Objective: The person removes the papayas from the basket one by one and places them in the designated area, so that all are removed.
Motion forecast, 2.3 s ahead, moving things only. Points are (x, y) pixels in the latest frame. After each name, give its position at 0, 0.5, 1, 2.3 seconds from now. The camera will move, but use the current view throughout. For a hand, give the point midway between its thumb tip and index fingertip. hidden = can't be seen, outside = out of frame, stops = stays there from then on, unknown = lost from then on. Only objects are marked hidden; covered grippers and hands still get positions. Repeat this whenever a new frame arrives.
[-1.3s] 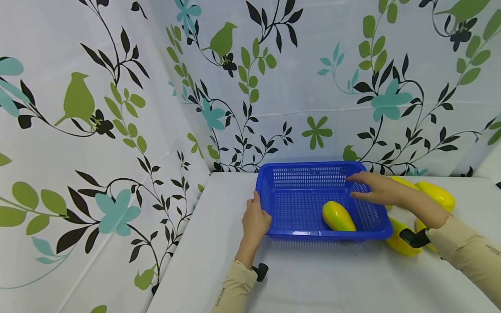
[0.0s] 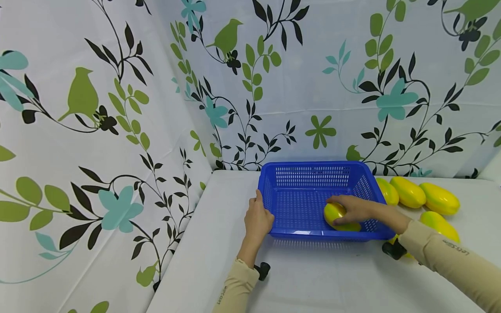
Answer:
yellow papaya: (341, 217) (356, 202) (393, 188) (468, 231)
right hand: (324, 212) (341, 192) (385, 176) (457, 217)

